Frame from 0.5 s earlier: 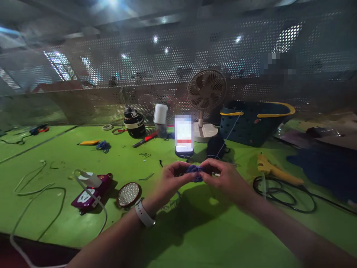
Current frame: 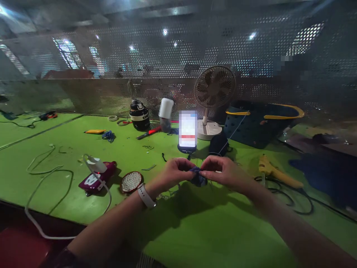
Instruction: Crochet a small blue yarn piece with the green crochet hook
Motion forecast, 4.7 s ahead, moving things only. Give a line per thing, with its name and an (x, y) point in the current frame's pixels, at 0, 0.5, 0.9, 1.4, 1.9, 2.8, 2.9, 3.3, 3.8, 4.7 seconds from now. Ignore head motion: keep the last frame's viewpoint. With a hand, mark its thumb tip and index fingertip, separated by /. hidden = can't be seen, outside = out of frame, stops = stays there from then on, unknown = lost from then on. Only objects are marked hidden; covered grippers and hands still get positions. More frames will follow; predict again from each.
blue crocheted flower: (199, 177) (198, 181) (200, 183) (198, 176) (198, 179) (196, 164) (196, 163) (195, 162) (196, 162) (195, 165)
left hand: (199, 175)/(197, 170) (199, 180)/(195, 166) (199, 183)/(194, 168) (200, 174)/(196, 167) (198, 178)/(197, 172) (205, 177)/(198, 155) (203, 174)/(196, 156) (202, 173)/(198, 158) (201, 171)/(196, 160) (196, 159)/(195, 161)
right hand: (199, 173)/(201, 171) (199, 176)/(198, 172) (201, 173)/(201, 175) (205, 170)/(204, 173) (201, 177)/(202, 163) (203, 162)/(207, 154) (203, 163)/(208, 155) (204, 162)/(210, 155) (204, 162)/(209, 155) (201, 164)/(205, 159)

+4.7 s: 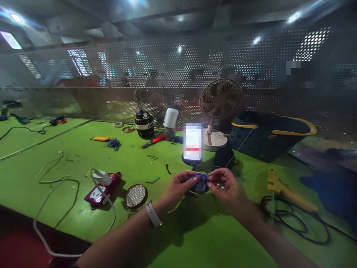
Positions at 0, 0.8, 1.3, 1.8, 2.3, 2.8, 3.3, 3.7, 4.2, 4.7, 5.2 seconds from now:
blue crocheted flower: (201, 182) (201, 181) (199, 182) (199, 181) (200, 182) (199, 180) (199, 180) (203, 176) (199, 178) (200, 184) (201, 198)
left hand: (202, 178)/(201, 177) (206, 192)/(202, 176) (204, 187)/(200, 184) (202, 186)/(198, 177) (203, 187)/(205, 179) (200, 181)/(200, 172) (203, 186)/(199, 174) (179, 160)/(190, 164) (204, 183)/(200, 175) (202, 190)/(203, 179) (200, 206)/(212, 197)
right hand: (207, 181)/(212, 176) (209, 181)/(211, 180) (209, 184)/(209, 183) (208, 183)/(207, 179) (208, 185)/(208, 180) (208, 183)/(209, 179) (207, 182)/(209, 180) (211, 177)/(215, 174) (209, 182)/(210, 181) (214, 191)/(213, 197) (221, 214)/(213, 216)

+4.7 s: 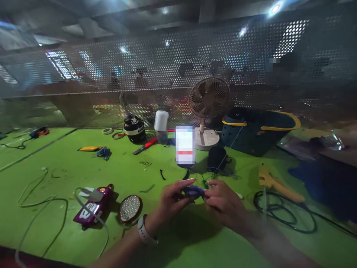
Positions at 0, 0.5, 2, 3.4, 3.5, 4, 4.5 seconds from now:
blue crocheted flower: (194, 192) (194, 208) (193, 194) (192, 188) stops
left hand: (195, 198)/(196, 185) (193, 217)/(204, 210) (195, 192)/(193, 187) (194, 191)/(192, 184) (195, 192)/(193, 184) (194, 187)/(192, 180) (194, 187)/(189, 179)
right hand: (207, 198)/(206, 206) (214, 223)/(207, 225) (201, 192)/(197, 191) (201, 194)/(196, 192) (199, 196)/(196, 192) (199, 189)/(199, 193) (198, 188)/(199, 194)

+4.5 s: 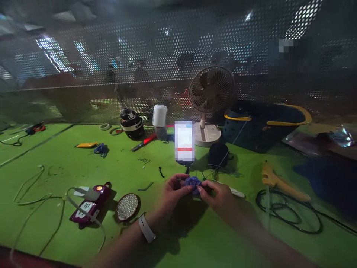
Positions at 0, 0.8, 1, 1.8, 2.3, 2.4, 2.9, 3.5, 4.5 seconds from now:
blue crocheted flower: (193, 185) (195, 190) (194, 190) (196, 192) stops
dark navy yarn ball: (219, 156) (219, 156) (219, 156) (219, 156) (219, 156) (219, 156) (219, 156) (229, 157) (247, 148)
blue yarn strand: (233, 144) (233, 144) (233, 144) (233, 144) (233, 144) (233, 144) (233, 144) (233, 144) (248, 141)
left hand: (194, 186)/(189, 177) (190, 184)/(189, 179) (189, 182)/(188, 178) (181, 174)/(179, 171) (177, 171)/(176, 166) (179, 171)/(177, 167) (207, 176)/(208, 170) (230, 163)/(227, 154) (225, 146)/(234, 135)
right hand: (198, 187)/(199, 192) (199, 190)/(198, 191) (200, 190)/(200, 192) (224, 165)/(220, 167) (235, 160)/(231, 161) (238, 160)/(234, 161) (227, 158)/(216, 143) (234, 160)/(225, 152) (242, 157)/(238, 142)

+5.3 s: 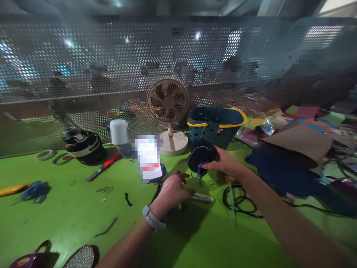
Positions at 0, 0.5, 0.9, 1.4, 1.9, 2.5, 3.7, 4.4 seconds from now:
dark navy yarn ball: (202, 158) (204, 156) (204, 157) (185, 160) (195, 169) (199, 170) (186, 170) (187, 177)
blue yarn strand: (200, 165) (195, 165) (194, 157) (197, 155) (200, 152) (200, 155) hidden (180, 200)
left hand: (193, 191)/(191, 177) (185, 169)/(185, 176) (187, 172)/(186, 157) (192, 174)/(184, 158) (181, 179)/(186, 154) (179, 179)/(188, 159) (194, 176)/(194, 183) (192, 186)/(181, 203)
right hand: (201, 166)/(199, 148) (201, 161)/(200, 148) (198, 158)/(200, 151) (202, 152)/(199, 158) (200, 160)/(194, 153) (210, 144)/(196, 146) (200, 156)/(194, 153) (198, 163)/(192, 158)

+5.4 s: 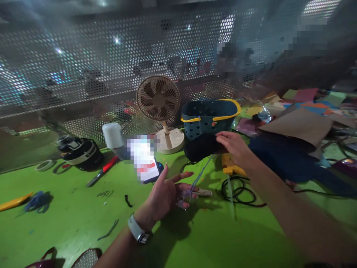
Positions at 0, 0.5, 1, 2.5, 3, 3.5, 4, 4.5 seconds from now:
dark navy yarn ball: (204, 147) hidden hidden (173, 211) (137, 217) (81, 219) (1, 230) (42, 201)
white thread snips: (201, 192) (201, 192) (201, 192) (201, 192) (201, 192) (201, 192) (192, 193) (184, 253)
blue yarn strand: (198, 179) (213, 203) (232, 245) stops
left hand: (169, 165)/(193, 175) outside/(229, 259) outside/(219, 258) (164, 186)/(173, 189) (111, 221)/(143, 210) (36, 214)/(89, 184) outside/(20, 180) outside/(58, 166)

